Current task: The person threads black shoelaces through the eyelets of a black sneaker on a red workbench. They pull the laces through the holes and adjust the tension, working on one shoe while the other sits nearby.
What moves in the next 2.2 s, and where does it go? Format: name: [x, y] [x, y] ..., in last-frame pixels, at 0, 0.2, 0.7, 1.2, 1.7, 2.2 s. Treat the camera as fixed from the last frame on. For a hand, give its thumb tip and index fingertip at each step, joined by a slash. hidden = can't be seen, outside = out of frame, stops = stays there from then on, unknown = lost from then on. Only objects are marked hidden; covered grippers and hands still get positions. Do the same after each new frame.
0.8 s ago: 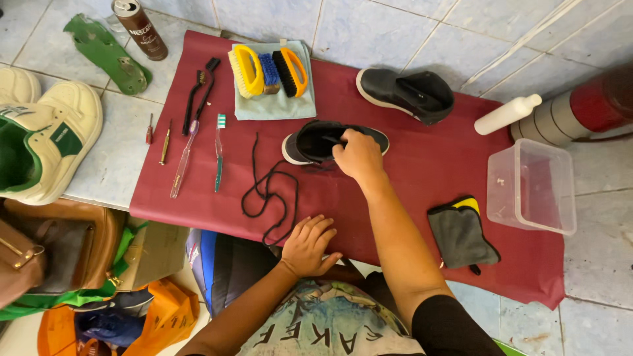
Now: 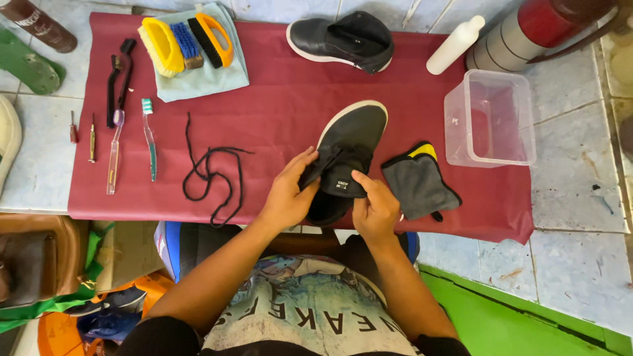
black sneaker with white sole: [346, 161] [329, 160] [314, 161] [314, 168] [304, 156] [314, 164]
black shoelace: [341, 153] [324, 147] [314, 146] [315, 163] [308, 184] [359, 144]
left hand: [316, 180]/[318, 152] [300, 164]/[305, 146] [292, 157]/[297, 142] [300, 168]/[312, 153] [278, 153]/[281, 148] [285, 166]/[284, 161]
right hand: [362, 180]/[349, 171] [339, 181]/[330, 167] [325, 191]/[311, 171] [320, 175]/[314, 162] [300, 203]/[306, 201] [391, 111]/[382, 114]

